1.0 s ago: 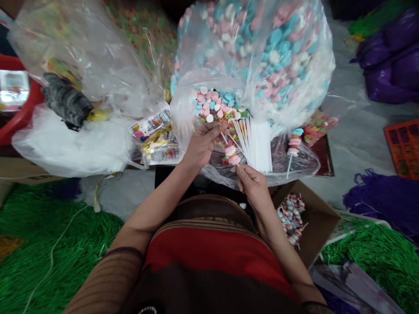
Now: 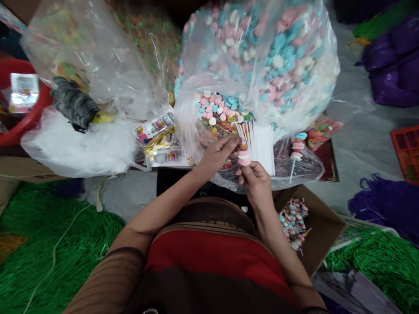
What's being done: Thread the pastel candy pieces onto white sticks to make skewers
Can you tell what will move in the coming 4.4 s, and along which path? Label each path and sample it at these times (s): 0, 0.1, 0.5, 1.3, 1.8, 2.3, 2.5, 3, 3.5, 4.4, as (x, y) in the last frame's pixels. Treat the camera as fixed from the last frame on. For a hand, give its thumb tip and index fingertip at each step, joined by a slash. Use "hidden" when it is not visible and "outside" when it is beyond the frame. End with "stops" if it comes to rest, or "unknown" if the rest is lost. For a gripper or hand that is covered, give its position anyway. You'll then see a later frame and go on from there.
white stick with stacked candies: (244, 157) (251, 156) (248, 155) (261, 129) (254, 132) (248, 132) (247, 131) (251, 140) (233, 162) (231, 162)
orange candy ring: (244, 147) (251, 145) (248, 144) (264, 115) (256, 115) (249, 117) (246, 117) (250, 126) (231, 151) (231, 151)
pale pink marshmallow: hidden hidden hidden (225, 119) (238, 143) (237, 143) (236, 144) (225, 140) (224, 135) (232, 139)
left hand: (238, 136)/(242, 143) (230, 126)/(233, 126) (213, 120)/(216, 121) (227, 117)/(220, 117) (238, 132)/(231, 134) (239, 144)/(236, 138) (239, 147)/(237, 142) (231, 138)/(225, 139) (225, 133)/(225, 131) (228, 137)/(231, 135)
right hand: (243, 163)/(242, 168) (247, 162)/(245, 166) (247, 161)/(245, 165) (248, 138)/(248, 141) (239, 144)/(241, 147) (236, 145)/(239, 141) (235, 146)/(236, 147) (246, 152)/(240, 156) (235, 173)/(228, 175) (228, 171)/(226, 179)

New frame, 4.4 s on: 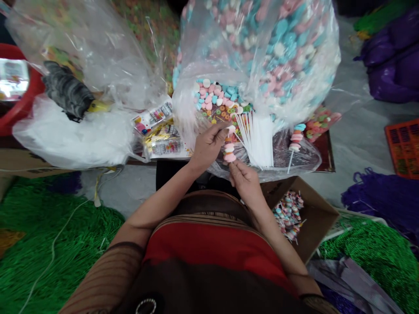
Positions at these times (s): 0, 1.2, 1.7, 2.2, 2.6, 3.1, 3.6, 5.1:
white stick with stacked candies: (230, 154) (227, 146) (229, 120) (233, 123) (235, 124) (223, 130) (239, 131) (295, 140)
pale pink marshmallow: (230, 129) hidden (227, 101) (237, 100) (240, 105) (220, 109) (236, 110) (297, 129)
right hand: (227, 162)/(224, 171) (222, 153)/(223, 164) (230, 153)/(224, 157) (228, 154)/(225, 169) (228, 155)/(222, 157) (228, 160)/(219, 164) (245, 162)/(232, 165) (288, 154)/(291, 154)

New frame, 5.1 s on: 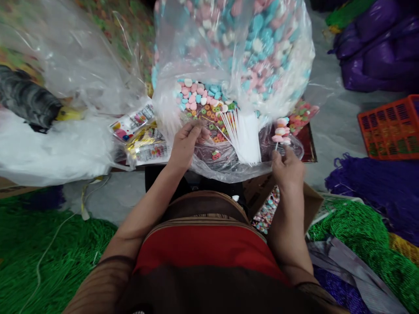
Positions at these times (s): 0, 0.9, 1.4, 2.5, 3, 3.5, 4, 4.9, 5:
white stick: hidden hidden (222, 149) (260, 152) (241, 158) (236, 158) (235, 146) stops
pink marshmallow: hidden hidden hidden hidden hidden (194, 104) (218, 131) (218, 139) (220, 138)
left hand: (201, 121)/(204, 125) (204, 135)/(208, 133) (218, 137)/(220, 137) (213, 128)/(214, 132) (191, 107)/(194, 101) (193, 111)/(195, 106) (221, 126)/(216, 132) (216, 134)/(220, 137) (218, 137)/(223, 137)
right hand: (275, 150)/(277, 148) (232, 138)/(229, 140) (226, 153)/(220, 154) (268, 133)/(258, 136) (240, 144)/(233, 145) (234, 150)/(225, 149) (218, 141)/(218, 133) (218, 140)/(220, 141) (217, 140)/(221, 141)

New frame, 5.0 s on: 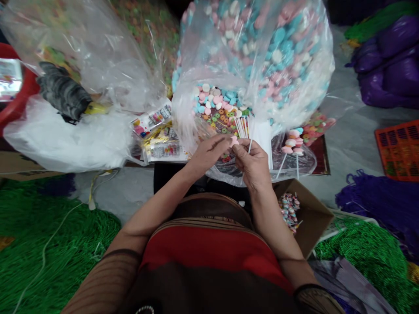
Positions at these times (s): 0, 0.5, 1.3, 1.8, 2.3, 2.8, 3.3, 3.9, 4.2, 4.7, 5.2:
white stick: (249, 150) (240, 160) (233, 156) (232, 159) (233, 166) (232, 156) (253, 151) (238, 154) (237, 153) (246, 150) (243, 151)
pink marshmallow: (234, 141) (217, 134) (222, 133) (223, 135) (225, 142) (233, 152) (253, 147) (237, 151) (236, 149) (246, 146) (243, 148)
left hand: (232, 140)/(236, 141) (226, 129)/(222, 134) (223, 131)/(225, 130) (225, 136)/(225, 131) (225, 145)/(228, 140) (229, 152)/(236, 148) (226, 128)/(226, 129) (221, 127)/(225, 127) (224, 132)/(226, 131) (218, 129)/(218, 130) (220, 130)/(224, 130)
right hand: (231, 143)/(234, 144) (236, 152)/(224, 148) (227, 154)/(219, 153) (225, 156)/(218, 159) (223, 153)/(217, 158) (228, 155)/(228, 168) (251, 150)/(243, 157) (235, 155)/(229, 163) (233, 152)/(228, 161) (244, 149)/(236, 154) (240, 151)/(233, 158)

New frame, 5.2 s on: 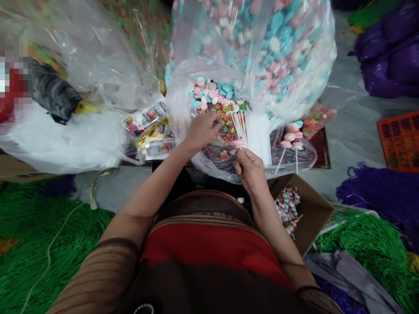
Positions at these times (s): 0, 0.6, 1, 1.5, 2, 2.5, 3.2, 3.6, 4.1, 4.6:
white stick: (240, 147) (234, 150) (263, 144) (258, 145) (256, 145) (252, 145) (249, 145) (253, 142) (245, 136) (245, 136)
pink marshmallow: (240, 144) (233, 146) (264, 140) (258, 141) (256, 142) (252, 142) (249, 142) (253, 139) (245, 132) (245, 132)
green candy ring: hidden (227, 123) (265, 133) (259, 135) (258, 135) (253, 135) (250, 135) (254, 131) (245, 125) (245, 125)
pink marshmallow: hidden hidden hidden hidden hidden hidden (213, 94) (221, 108) (233, 139) (225, 135)
left hand: (217, 126)/(221, 125) (221, 127)/(224, 125) (224, 125)/(232, 123) (222, 126)/(223, 129) (222, 142)/(221, 143) (204, 103)/(204, 105) (207, 98)/(210, 91) (219, 113)/(218, 108) (242, 147)/(232, 137) (229, 137)/(226, 136)
right hand: (237, 147)/(230, 154) (230, 149)/(225, 158) (255, 143)/(248, 148) (253, 145)/(246, 150) (251, 145)/(244, 150) (248, 146)/(240, 150) (246, 146)/(238, 151) (245, 142)/(240, 146) (237, 139)/(234, 142) (241, 141)/(233, 144)

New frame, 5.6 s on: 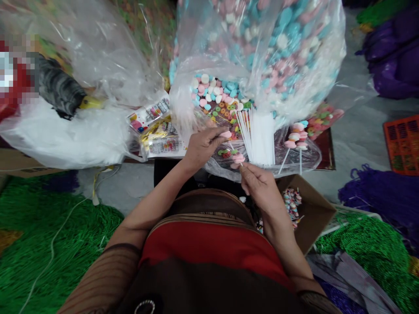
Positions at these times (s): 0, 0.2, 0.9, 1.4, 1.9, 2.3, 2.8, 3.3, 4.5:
white stick: (239, 162) (237, 161) (242, 150) (247, 147) (244, 148) (243, 148) (239, 145) (241, 147) (250, 142)
pink marshmallow: (238, 159) (236, 157) (242, 148) (247, 146) (245, 146) (243, 146) (239, 145) (240, 145) (250, 141)
green candy ring: (235, 153) (234, 151) (241, 142) (246, 140) (245, 140) (243, 140) (237, 139) (239, 139) (251, 136)
pink marshmallow: (226, 134) (228, 136) (240, 137) (246, 134) (244, 134) (242, 134) (235, 133) (237, 133) (251, 130)
green candy ring: hidden hidden hidden hidden hidden hidden (226, 113) (234, 125) (251, 123)
left hand: (226, 138)/(230, 132) (227, 139)/(232, 132) (209, 103)/(218, 98) (213, 107)/(211, 108) (216, 106)/(213, 111) (218, 110)/(217, 112) (224, 113)/(225, 113) (231, 127)/(237, 122) (212, 103)/(215, 97)
right hand: (237, 165)/(229, 170) (235, 163)/(225, 167) (239, 152)/(233, 156) (243, 149)/(236, 152) (242, 150)/(235, 153) (241, 150)/(234, 155) (237, 149)/(229, 156) (238, 149)/(230, 156) (247, 144)/(238, 148)

